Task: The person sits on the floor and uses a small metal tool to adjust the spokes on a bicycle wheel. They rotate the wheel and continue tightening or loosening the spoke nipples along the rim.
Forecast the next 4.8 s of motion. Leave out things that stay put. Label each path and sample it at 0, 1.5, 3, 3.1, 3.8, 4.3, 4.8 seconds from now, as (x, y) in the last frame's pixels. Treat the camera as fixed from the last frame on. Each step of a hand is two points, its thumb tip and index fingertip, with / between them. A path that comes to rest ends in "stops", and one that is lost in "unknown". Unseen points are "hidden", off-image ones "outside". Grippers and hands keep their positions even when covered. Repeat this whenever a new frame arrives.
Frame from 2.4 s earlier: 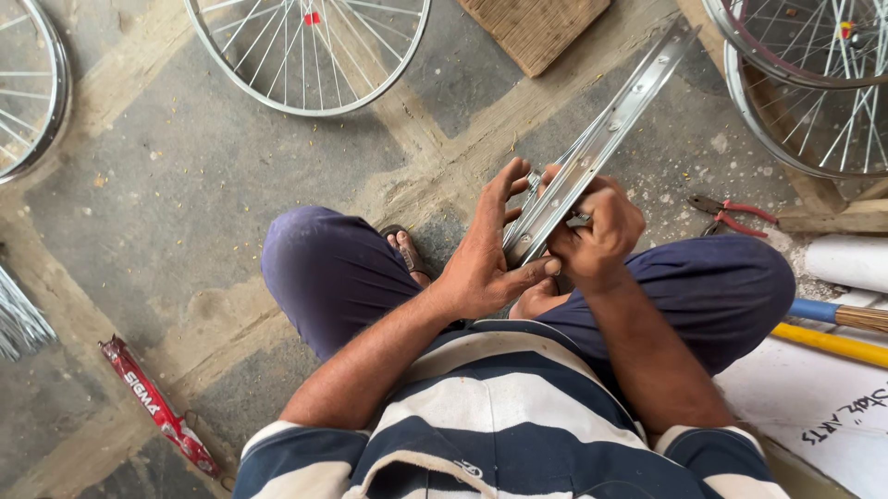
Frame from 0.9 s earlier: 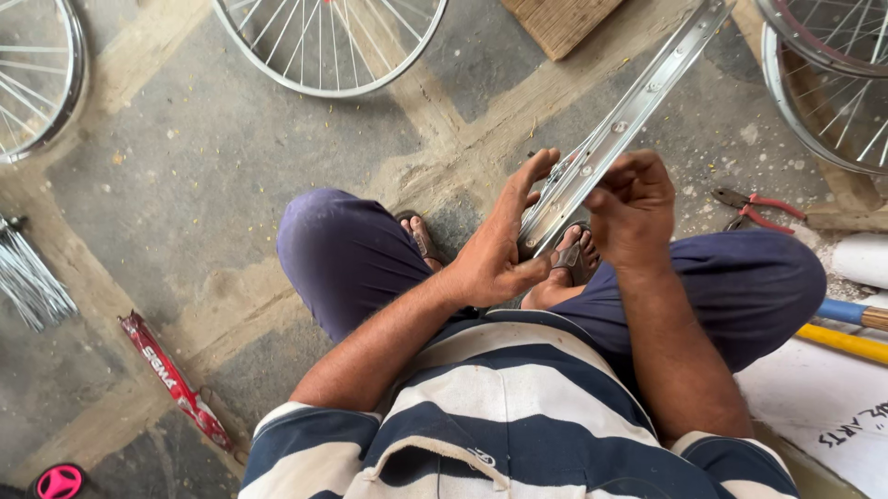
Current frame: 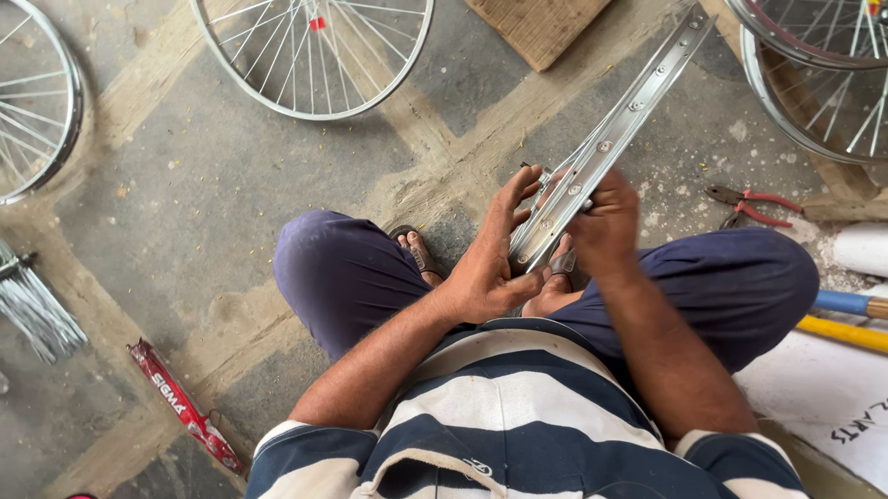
silver spoked bicycle wheel: (591, 164) (569, 162) (576, 151) (574, 152) (557, 162) (569, 155) (573, 155)
small metal spoke wrench: (584, 205) (536, 191) (570, 200) (570, 197) (568, 149) (542, 167) (546, 164)
left hand: (538, 274)/(521, 168) (522, 253)/(493, 156) (526, 266)/(501, 171) (526, 266)/(500, 169) (552, 174)/(549, 63) (533, 221)/(507, 127) (542, 226)/(503, 124)
right hand: (558, 205)/(564, 179) (528, 199)/(517, 167) (538, 191)/(561, 186) (544, 194)/(563, 182) (577, 162)/(578, 149) (554, 155)/(540, 148) (533, 177)/(537, 145)

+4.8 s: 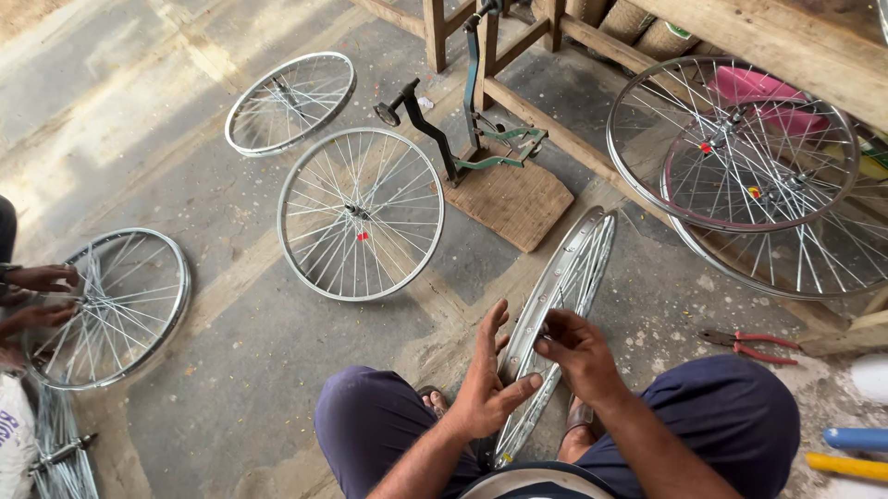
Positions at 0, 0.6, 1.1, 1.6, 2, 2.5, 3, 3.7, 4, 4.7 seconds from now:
silver spoked bicycle wheel: (555, 322) (556, 320) (567, 322) (571, 324) (574, 321) (560, 321) (562, 322) (565, 317) (554, 335) (560, 327)
small metal spoke wrench: (542, 331) hidden hidden (577, 365) (566, 357) (553, 348) (556, 352) stops
left hand: (541, 381)/(499, 303) (544, 393)/(505, 311) (561, 404)/(517, 322) (565, 413)/(521, 326) (556, 410)/(521, 325) (547, 391)/(509, 312) (550, 395)/(512, 314) (559, 398)/(523, 311) (566, 365)/(549, 282) (549, 388)/(519, 312)
right hand: (534, 342)/(532, 317) (535, 362)/(518, 337) (554, 359)/(568, 334) (549, 352)/(572, 345) (551, 363)/(558, 339) (531, 341)/(543, 330) (540, 343)/(533, 320) (559, 353)/(559, 341) (576, 358)/(579, 342) (560, 321)/(544, 316)

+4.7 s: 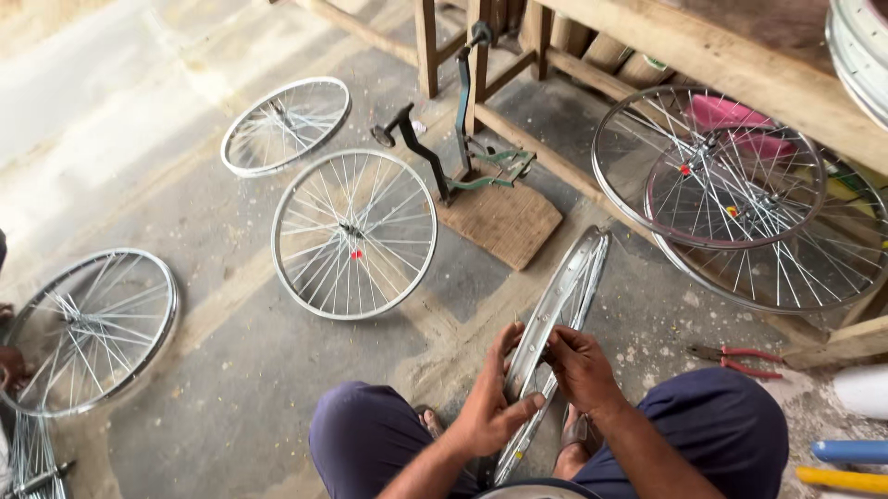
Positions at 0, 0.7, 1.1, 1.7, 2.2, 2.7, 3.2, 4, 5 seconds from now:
small metal spoke wrench: (553, 361) (549, 360) (551, 362) hidden hidden hidden (563, 381) (536, 354) (533, 357)
left hand: (541, 400)/(511, 325) (547, 404)/(508, 325) (548, 410)/(509, 328) (547, 417)/(509, 335) (553, 425)/(514, 341) (552, 426)/(511, 345) (554, 425)/(517, 340) (531, 394)/(501, 325) (532, 394)/(491, 323)
right hand: (551, 334)/(535, 330) (534, 367)/(532, 345) (536, 369)/(533, 346) (545, 378)/(532, 355) (563, 392)/(554, 360) (552, 385)/(532, 365) (555, 383)/(557, 364) (540, 342)/(529, 339) (538, 356)/(537, 344)

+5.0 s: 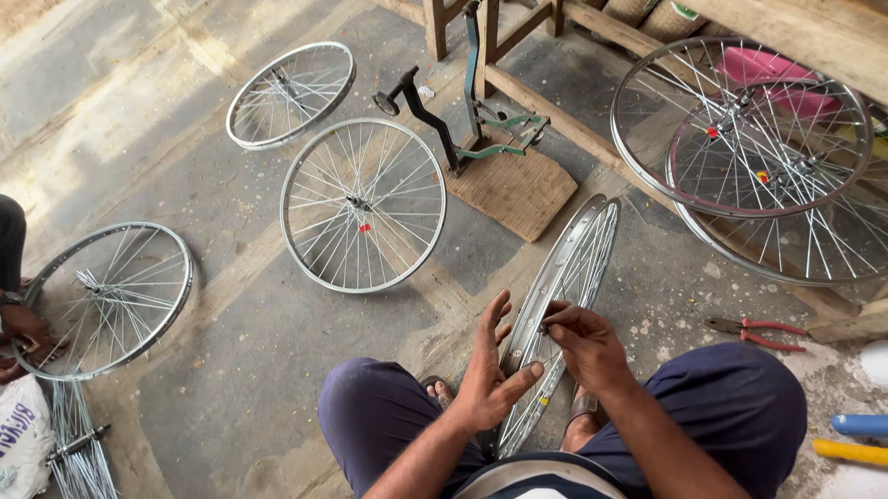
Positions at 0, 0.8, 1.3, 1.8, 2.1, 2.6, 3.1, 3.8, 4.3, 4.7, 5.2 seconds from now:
small metal spoke wrench: (544, 328) hidden hidden hidden (568, 345) (559, 337) (550, 329) hidden hidden (571, 340) hidden
left hand: (541, 366)/(501, 295) (544, 373)/(507, 299) (560, 386)/(515, 308) (563, 389)/(520, 312) (558, 390)/(515, 312) (571, 342)/(539, 260) (544, 367)/(526, 296) (549, 393)/(514, 310) (559, 386)/(524, 302) stops
right hand: (549, 328)/(548, 315) (556, 332)/(550, 318) (563, 347)/(552, 321) (573, 349)/(577, 332) (546, 356)/(537, 330) (548, 346)/(557, 328) (560, 334)/(554, 320) (560, 342)/(550, 329) (535, 336)/(537, 310) (545, 333)/(553, 314) (551, 340)/(545, 314)

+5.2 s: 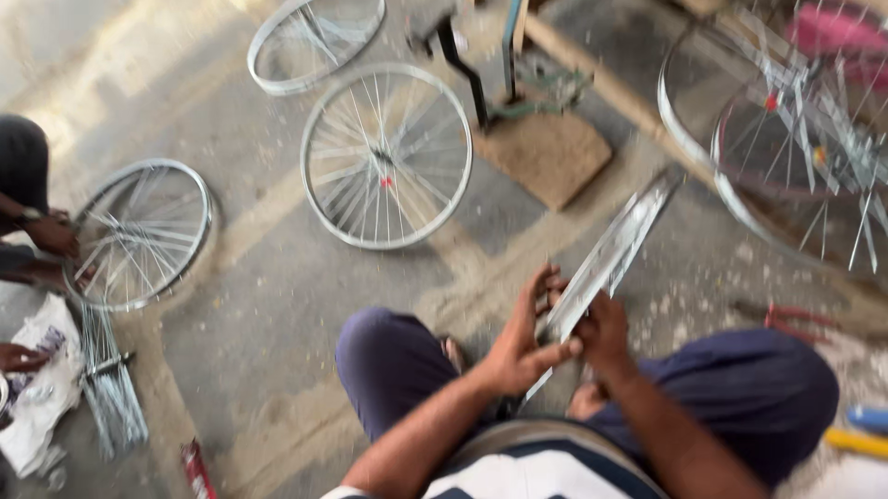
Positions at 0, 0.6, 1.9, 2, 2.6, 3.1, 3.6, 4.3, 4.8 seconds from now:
right hand: (570, 307)/(567, 280) (586, 327)/(588, 299) (584, 296)/(574, 290) (592, 300)/(581, 292) (570, 312)/(570, 285) (557, 304)/(553, 290) (555, 299)/(563, 278) (575, 312)/(559, 284) (600, 316)/(600, 294)

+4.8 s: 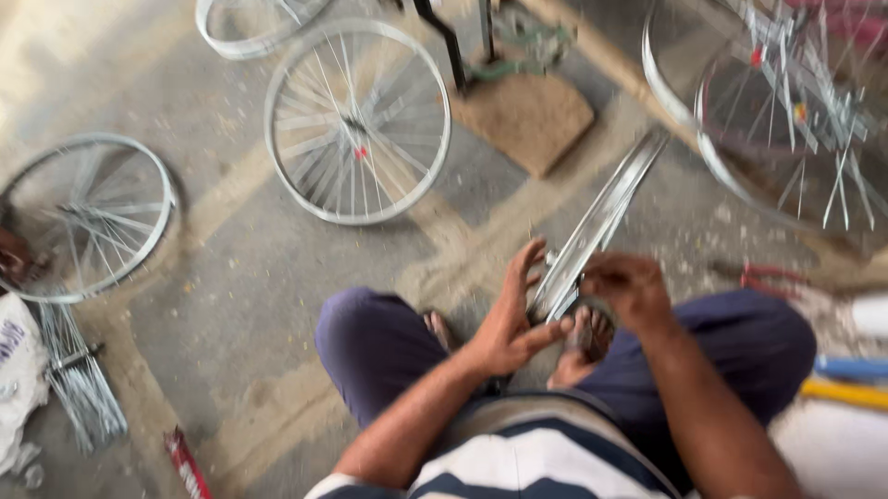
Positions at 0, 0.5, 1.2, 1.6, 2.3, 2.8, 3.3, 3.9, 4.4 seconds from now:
silver spoked bicycle wheel: (583, 247) (589, 250) (565, 245) (564, 250) (573, 247) (574, 232) (566, 238) (559, 251) (592, 233)
small metal spoke wrench: hidden (592, 292) (573, 270) (564, 260) (579, 263) (579, 269) (571, 263) hidden hidden
left hand: (568, 327)/(536, 241) (575, 333)/(540, 247) (558, 306)/(523, 227) (555, 303)/(522, 226) (569, 309)/(535, 231) (564, 298)/(526, 225) (566, 295)/(530, 225) (567, 290)/(538, 219) (576, 318)/(541, 236)
right hand: (582, 280)/(582, 259) (565, 286)/(567, 261) (555, 263)/(556, 239) (570, 261)/(566, 243) (555, 267)/(546, 246) (572, 253)/(567, 232) (574, 247)/(582, 238) (572, 250)/(563, 230) (595, 264)/(599, 253)

